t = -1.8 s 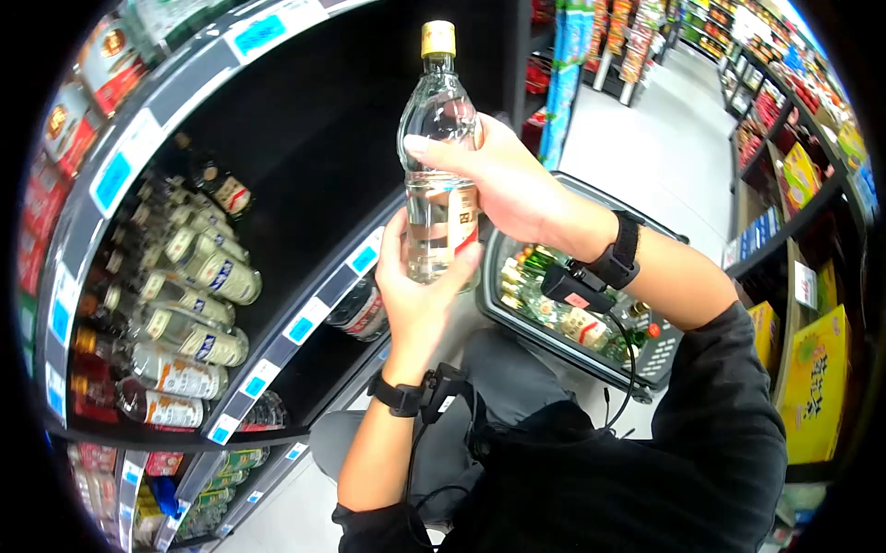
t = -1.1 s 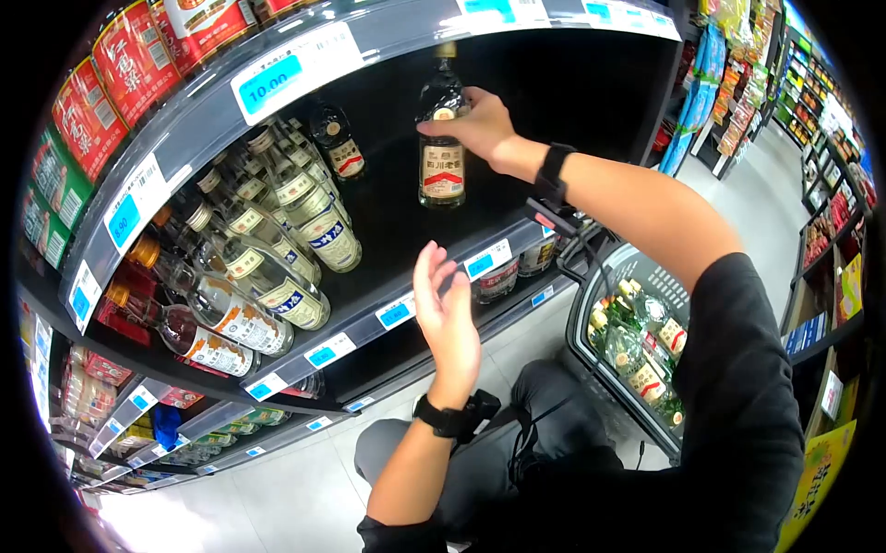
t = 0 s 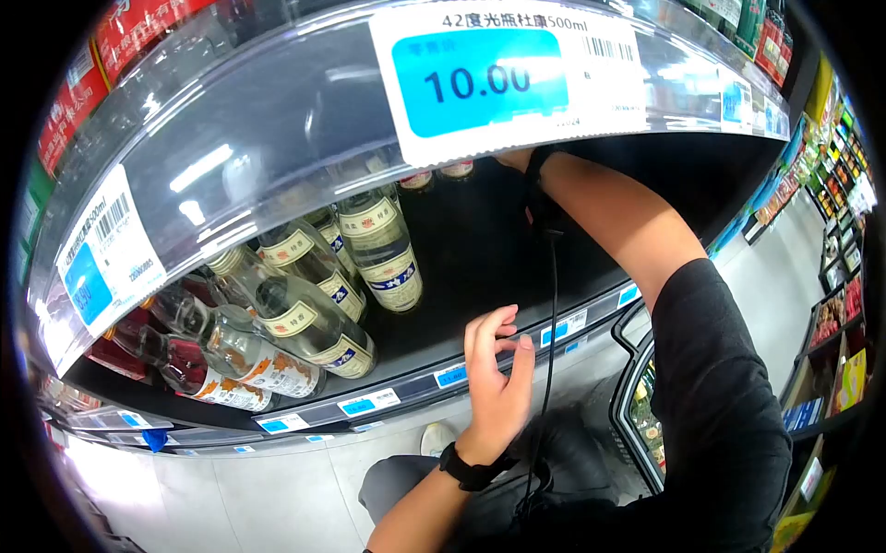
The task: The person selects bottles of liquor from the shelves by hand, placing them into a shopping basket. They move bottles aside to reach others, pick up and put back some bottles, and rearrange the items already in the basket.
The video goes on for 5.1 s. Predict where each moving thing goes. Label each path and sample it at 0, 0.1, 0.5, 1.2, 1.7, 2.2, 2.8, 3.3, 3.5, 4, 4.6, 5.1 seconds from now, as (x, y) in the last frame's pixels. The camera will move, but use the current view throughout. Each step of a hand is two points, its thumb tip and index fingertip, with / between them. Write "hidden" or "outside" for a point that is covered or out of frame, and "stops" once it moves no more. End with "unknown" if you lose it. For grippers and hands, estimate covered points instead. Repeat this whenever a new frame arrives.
clear gold-capped liquor bottle with red and cream label: (457, 167) (456, 166) (454, 134) stops
clear gold-capped liquor bottle with red and cream label: (665, 442) (665, 442) (665, 442) (665, 442) (657, 435) (721, 415) (641, 229) (466, 176) (451, 170) (438, 161) (416, 161) (417, 169)
left hand: (529, 336)/(515, 306) (527, 336)/(513, 307) (543, 335)/(534, 310) (588, 370)/(588, 350) (594, 372)/(593, 356) (592, 379)/(592, 362) (595, 390)/(594, 378) (576, 388)/(572, 375) (572, 385)/(566, 373) (567, 386)/(561, 372) (567, 381)/(561, 369) (567, 372)/(565, 361)
right hand: (450, 138)/(462, 98) (450, 137)/(461, 97) (467, 126)/(481, 96) (660, 433)/(675, 400) (642, 436)/(658, 401) (706, 402)/(733, 357) (620, 209)/(646, 151) (436, 169)/(474, 117) (419, 163)/(458, 111) (427, 185)/(465, 135) (429, 205)/(442, 182) (511, 231)/(516, 209)

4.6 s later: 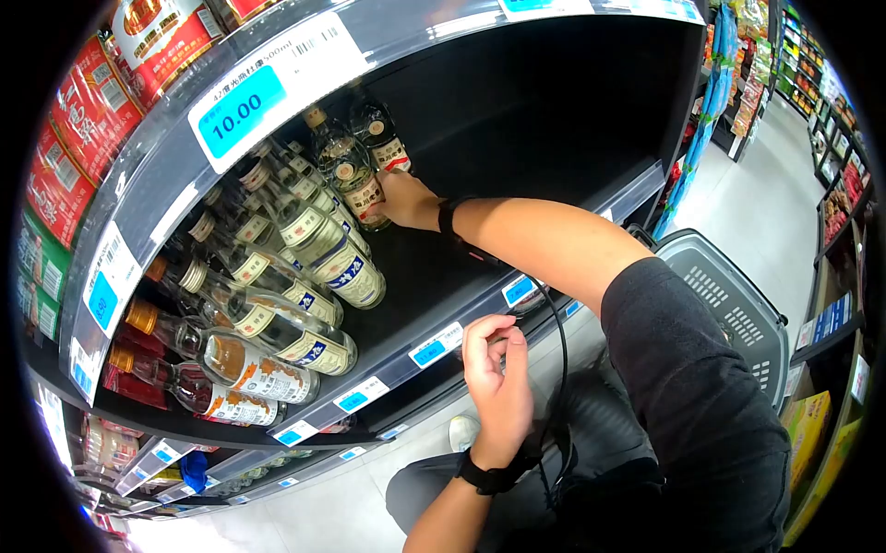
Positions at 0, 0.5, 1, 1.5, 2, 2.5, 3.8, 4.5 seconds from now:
clear silver-capped liquor bottle with blue and cream label: (677, 357) (677, 357) (677, 357) (677, 357) (677, 357) (672, 351) (716, 312) (440, 253)
left hand: (517, 328)/(508, 317) (518, 319)/(513, 309) (520, 328)/(521, 314) (508, 331)/(508, 317) (507, 333)/(507, 320) (510, 337)/(512, 323) (532, 337)/(528, 326) (478, 324)/(433, 295)
right hand: (373, 207)/(381, 184) (426, 203)/(433, 184) (700, 322)/(701, 315) (704, 323)/(709, 309) (703, 315)/(708, 305) (672, 367)/(683, 336) (713, 341)/(727, 288) (445, 263)/(440, 235)

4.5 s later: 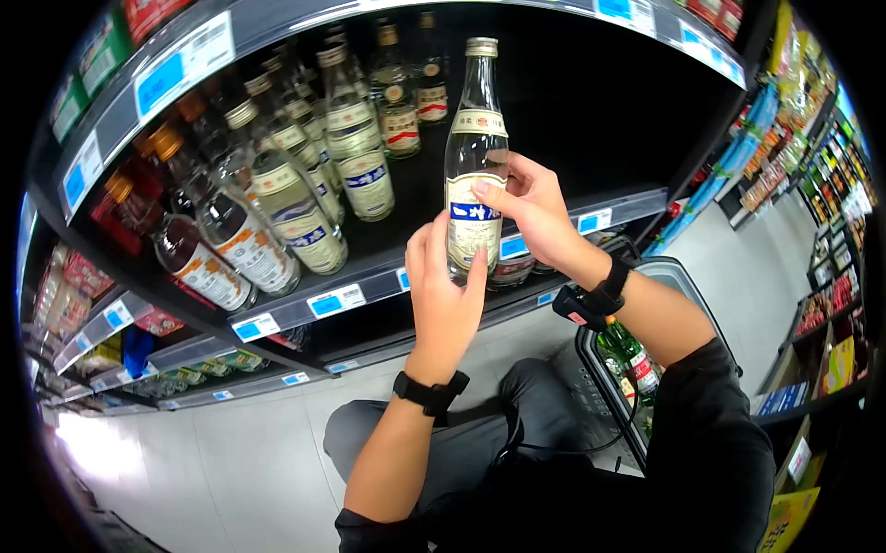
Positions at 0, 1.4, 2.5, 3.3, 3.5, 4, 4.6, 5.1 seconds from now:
clear silver-capped liquor bottle with blue and cream label: (476, 169) (363, 163) (357, 166) (352, 182) stops
clear gold-capped liquor bottle with red and cream label: (659, 340) (659, 340) (659, 340) (659, 340) (659, 340) (659, 340) (690, 330) (647, 162)
left hand: (481, 250)/(449, 211) (420, 233)/(349, 216) (430, 254)/(382, 244) (452, 272)/(431, 242) (487, 285)/(482, 254) (501, 280)/(500, 261) (533, 286)/(535, 274) (566, 246)/(566, 218)
right hand: (475, 181)/(473, 161) (362, 206)/(367, 156) (379, 232)/(383, 184) (649, 246)/(648, 233) (677, 312)/(679, 306) (648, 347)/(665, 328) (678, 340)/(698, 313) (642, 168)/(647, 143)

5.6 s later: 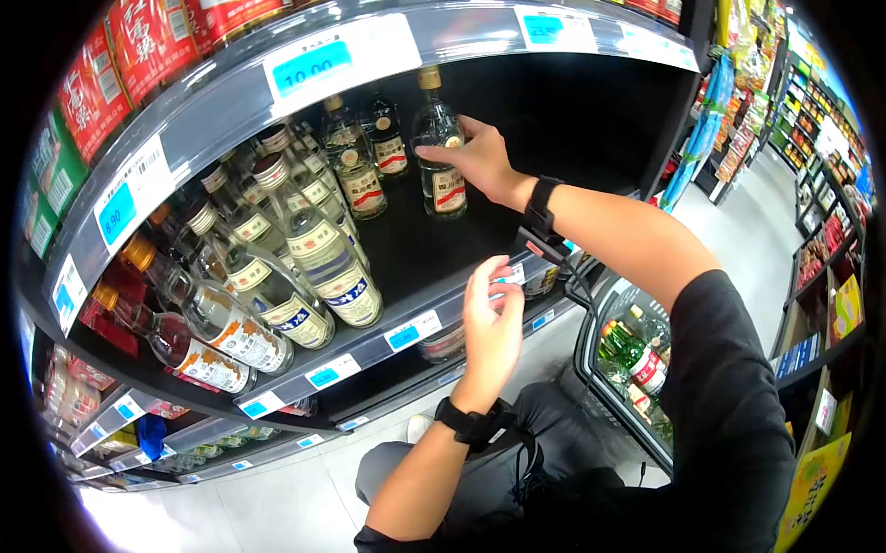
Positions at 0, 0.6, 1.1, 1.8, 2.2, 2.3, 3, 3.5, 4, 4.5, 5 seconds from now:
clear gold-capped liquor bottle with red and cream label: (440, 149) (402, 145) (399, 143) (391, 145) stops
clear gold-capped liquor bottle with red and cream label: (628, 401) (628, 401) (628, 401) (628, 401) (628, 401) (628, 401) (623, 405) (635, 399) (654, 387) (705, 305) (561, 198)
left hand: (517, 284)/(505, 254) (495, 285)/(483, 257) (497, 286)/(489, 260) (477, 294)/(474, 276) (491, 307)/(491, 289) (490, 309)/(489, 291) (490, 314)/(490, 299) (495, 317)/(495, 302) (499, 318)/(500, 304) (514, 317)/(515, 305) (520, 305)/(512, 269)
right hand: (420, 149)/(435, 130) (383, 142)/(406, 128) (379, 146)/(406, 124) (607, 245)/(601, 243) (645, 375)/(648, 369) (637, 389)/(641, 379) (617, 409)/(621, 379) (633, 409)/(636, 376) (652, 400)/(661, 366) (701, 322)/(716, 276) (576, 172)/(572, 164)

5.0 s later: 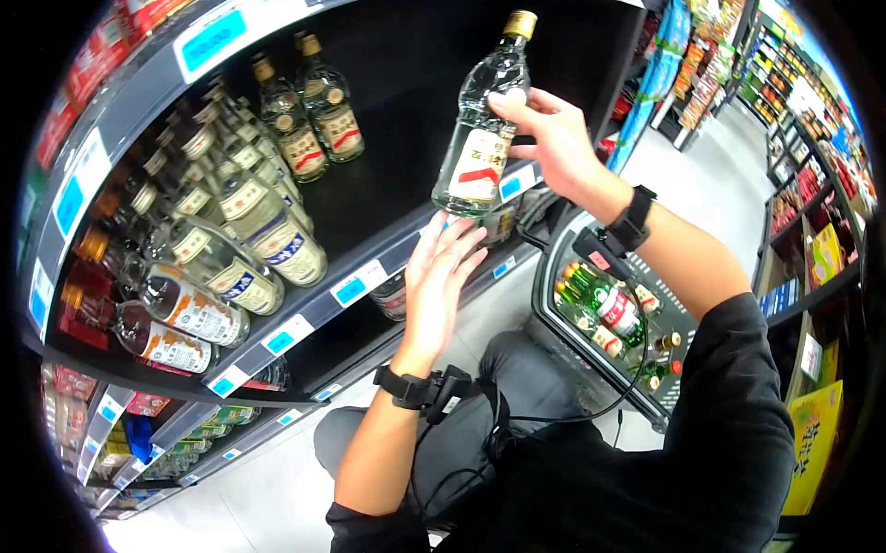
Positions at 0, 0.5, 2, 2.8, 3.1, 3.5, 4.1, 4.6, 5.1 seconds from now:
clear gold-capped liquor bottle with red and cream label: (485, 127) (349, 124) (297, 141) stops
clear gold-capped liquor bottle with red and cream label: (640, 293) (640, 293) (640, 293) (640, 293) (640, 293) (626, 273) (625, 277) (650, 277) (699, 227)
left hand: (451, 240)/(444, 207) (362, 212)/(372, 191) (362, 225)/(363, 204) unknown
right hand: (496, 99)/(495, 94) (338, 130)/(356, 95) (301, 150)/(325, 97) (648, 278)/(649, 277) (625, 289)/(628, 282) (612, 275)/(622, 256) (607, 265)/(611, 253) (633, 259)/(641, 245) (702, 181)/(702, 174)

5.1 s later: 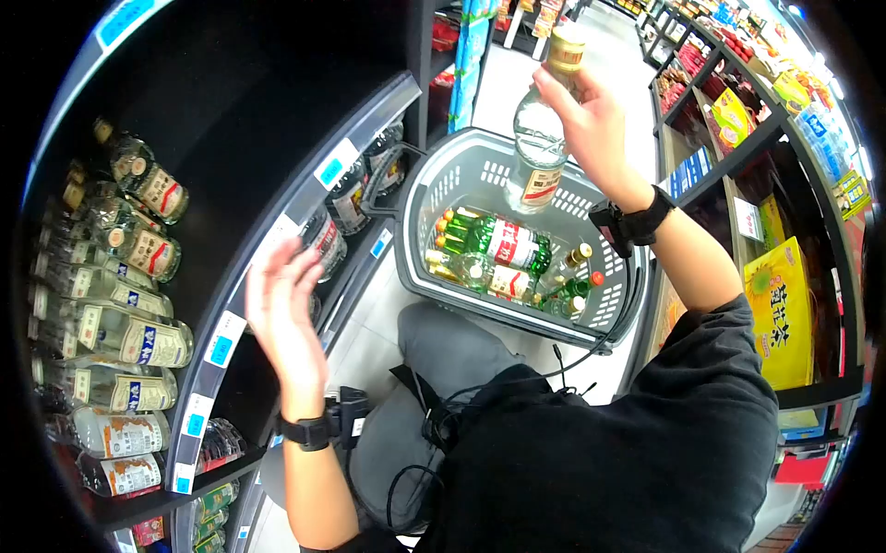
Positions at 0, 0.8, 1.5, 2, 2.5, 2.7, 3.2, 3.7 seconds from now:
clear gold-capped liquor bottle with red and cream label: (544, 131) (188, 209) (157, 183) (146, 186) stops
left hand: (284, 262)/(284, 236) (211, 280)/(249, 242) (213, 293)/(225, 252) (211, 295)/(221, 255) (215, 293)/(226, 254) (216, 291)/(227, 253) stops
right hand: (534, 77)/(535, 69) (181, 199)/(193, 163) (153, 195)/(155, 149) (144, 201)/(145, 158) (162, 208)/(167, 181) (160, 208)/(165, 181) (159, 209)/(163, 183) (162, 211)/(170, 167)

